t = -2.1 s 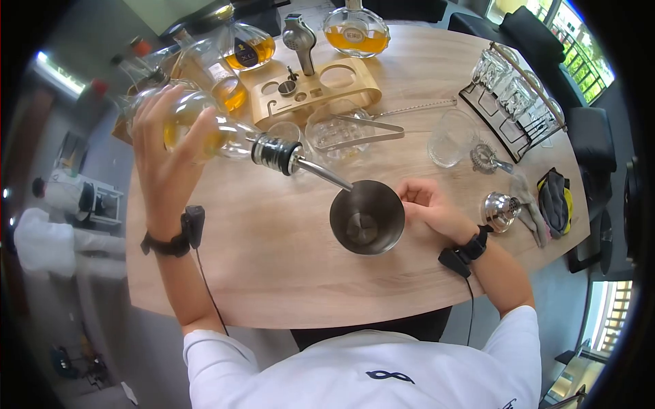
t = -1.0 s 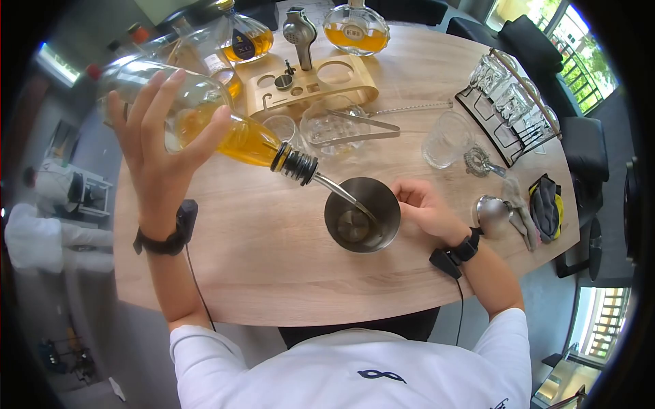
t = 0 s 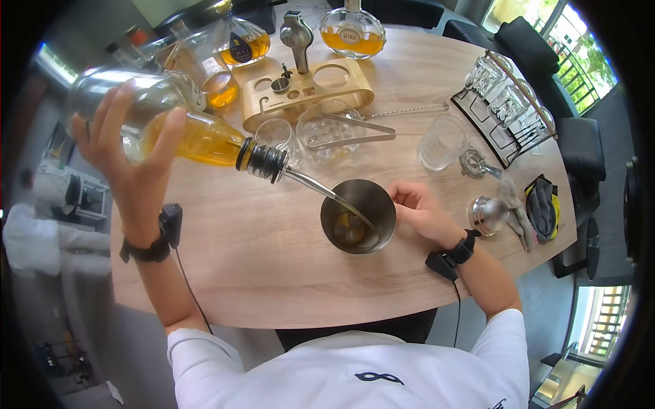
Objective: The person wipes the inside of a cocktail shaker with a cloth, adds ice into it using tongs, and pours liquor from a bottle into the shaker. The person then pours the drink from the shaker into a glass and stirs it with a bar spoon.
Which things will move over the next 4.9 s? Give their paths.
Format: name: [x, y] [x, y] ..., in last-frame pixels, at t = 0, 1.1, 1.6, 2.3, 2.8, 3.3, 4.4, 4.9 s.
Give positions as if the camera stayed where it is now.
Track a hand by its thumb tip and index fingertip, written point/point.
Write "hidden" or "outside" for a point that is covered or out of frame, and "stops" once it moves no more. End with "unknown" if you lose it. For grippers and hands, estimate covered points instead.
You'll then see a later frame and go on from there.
clear liquor bottle with metal pour spout: [164, 121] [161, 123] [166, 124] [164, 123] [161, 124] [178, 118] [179, 136] [181, 152]
left hand: [176, 118]/[138, 92] [163, 124]/[171, 112] [170, 126]/[177, 114] [160, 127]/[172, 109] [156, 125]/[163, 107] [177, 129]/[196, 103] [183, 154]/[155, 108] [174, 167]/[158, 123]

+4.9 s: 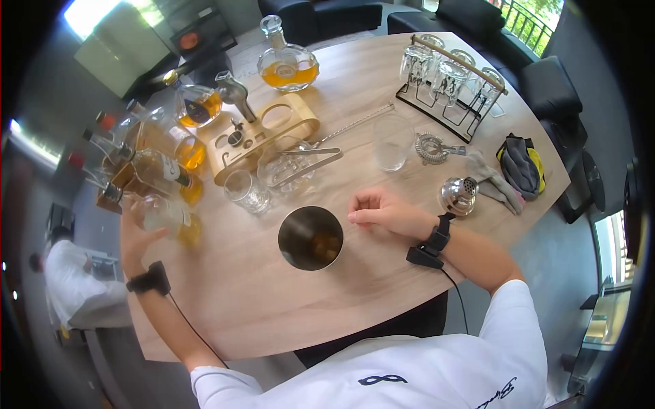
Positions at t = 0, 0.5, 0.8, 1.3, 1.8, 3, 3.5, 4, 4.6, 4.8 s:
steel cocktail shaker cup: [311, 238] [311, 238] [311, 238] [325, 235] [331, 253] [340, 235] [330, 242] [339, 241] [329, 249] [329, 249]
domed steel shaker strainer lid: [458, 194] [458, 194] [458, 194] [458, 194] [458, 194] [464, 172] [301, 239] [309, 239] stops
left hand: [166, 231]/[143, 197] [166, 234]/[137, 199] [187, 247]/[149, 227] [346, 274]/[324, 217] [336, 278]/[324, 224] [337, 279]/[324, 219] [336, 278]/[325, 220] [335, 279]/[321, 222] [324, 299]/[289, 201] [331, 315]/[276, 200]
right hand: [351, 216]/[354, 220] [350, 219]/[355, 222] [351, 221]/[357, 223] [351, 218]/[353, 220] [352, 221]/[354, 221] [468, 180]/[472, 137] [318, 253]/[288, 211] [324, 253]/[293, 215] [355, 214]/[334, 161] [366, 207]/[350, 179]

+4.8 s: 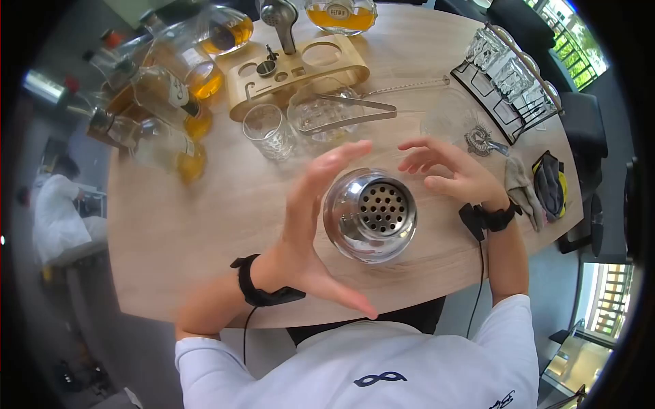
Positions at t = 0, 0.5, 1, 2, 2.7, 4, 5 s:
steel cocktail shaker cup: [358, 220] [303, 180] [310, 180] [326, 202] [350, 239] [358, 214] [394, 209]
domed steel shaker strainer lid: [372, 214] [298, 159] [299, 160] [331, 179] [385, 239] [373, 213] [515, 197]
left hand: [372, 309]/[346, 150] [353, 204]/[287, 126] [342, 200]/[286, 134] [363, 220]/[310, 146] [388, 260]/[388, 215] [386, 263]/[346, 158] [378, 266]/[360, 173]
right hand: [426, 183]/[405, 146] [415, 198]/[406, 161] [414, 192]/[405, 160] [409, 200]/[400, 167] [407, 201]/[397, 169] [368, 276]/[356, 161] [499, 214]/[518, 180]

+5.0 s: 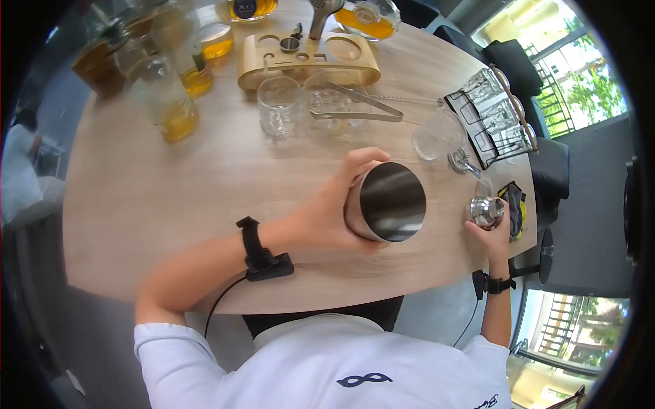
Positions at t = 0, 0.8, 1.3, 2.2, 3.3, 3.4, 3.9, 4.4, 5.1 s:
steel cocktail shaker cup: [383, 203] [380, 199] [346, 204] [275, 164] [359, 172] [357, 171] [368, 169] [376, 161] [376, 164]
domed steel shaker strainer lid: [484, 212] [474, 219] stops
textured clear drinking glass: [437, 136] [437, 136] [437, 136] [410, 170] [383, 209] [381, 208] [395, 216] [373, 228] [375, 216]
left hand: [382, 248]/[389, 158] [378, 248]/[382, 158] [342, 254]/[348, 178] [287, 221]/[280, 163] [314, 182]/[368, 129] [311, 179]/[367, 128] [322, 156]/[376, 127] [350, 156]/[400, 143] [362, 154]/[409, 171]
right hand: [468, 224]/[489, 198] [456, 240]/[485, 206] [434, 206]/[483, 161] [403, 186]/[429, 145] [384, 249]/[388, 177] [383, 250]/[387, 176] [383, 249]/[388, 173] [384, 240]/[387, 174] [385, 244]/[385, 177]

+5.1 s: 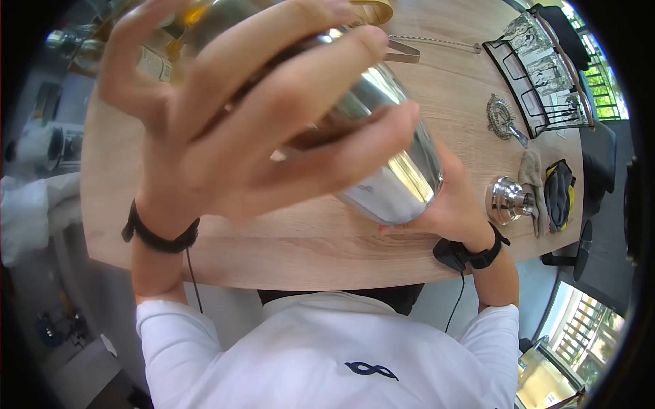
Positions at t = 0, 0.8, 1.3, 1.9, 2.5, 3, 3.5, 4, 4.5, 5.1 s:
steel cocktail shaker cup: [343, 118] [271, 57] [169, 84] [184, 64] [183, 63] [188, 67] [192, 77] [192, 77] [194, 72] [192, 69]
domed steel shaker strainer lid: [510, 199] [510, 199] [510, 199] [510, 199] [530, 183] [152, 12] [152, 40] [160, 38] [150, 35] [150, 35]
textured clear drinking glass: [374, 191] [378, 173] [378, 173] [375, 179] stops
left hand: [333, 103]/[394, 128] [295, 135]/[278, 44] [204, 106]/[164, 69] [206, 148]/[163, 108] [217, 97]/[168, 71] [208, 113]/[178, 71] [210, 113]/[179, 66] [212, 112]/[185, 67] [209, 107]/[176, 70] [345, 223]/[339, 116]
right hand: [384, 230]/[389, 137] [399, 219]/[400, 126] [392, 215]/[397, 138] [424, 227]/[427, 156] [538, 195]/[551, 168] [122, 5]/[94, 6] [123, 41]/[100, 42] [125, 49]/[113, 46] outside [465, 114]/[460, 106]

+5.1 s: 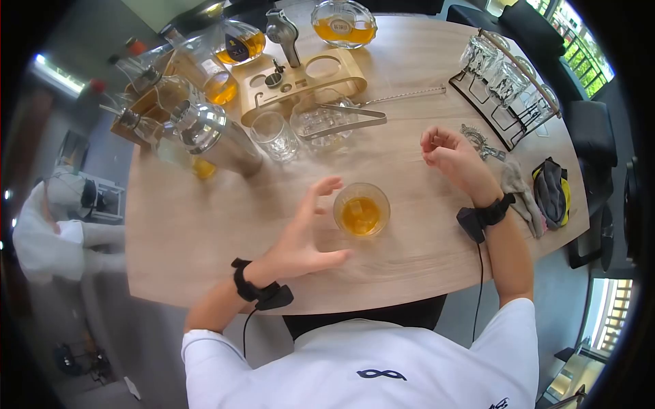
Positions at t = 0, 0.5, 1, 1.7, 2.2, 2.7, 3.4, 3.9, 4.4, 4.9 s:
long twisted metal bar spoon: [399, 96] [399, 96] [404, 86] [420, 138] [397, 174] [358, 169] [378, 165] [375, 194] [372, 172] [373, 190]
left hand: [344, 247]/[331, 177] [368, 246]/[364, 189] [366, 248]/[364, 188] [363, 249]/[366, 191] [361, 252]/[366, 195] stops
right hand: [429, 152]/[424, 147] [407, 124]/[401, 106] [419, 83]/[424, 83] [460, 92]/[455, 86] [420, 162]/[420, 149] [356, 163]/[368, 152] [374, 171]/[354, 170] [367, 203]/[364, 180] [370, 175]/[361, 168] [357, 210]/[368, 181]

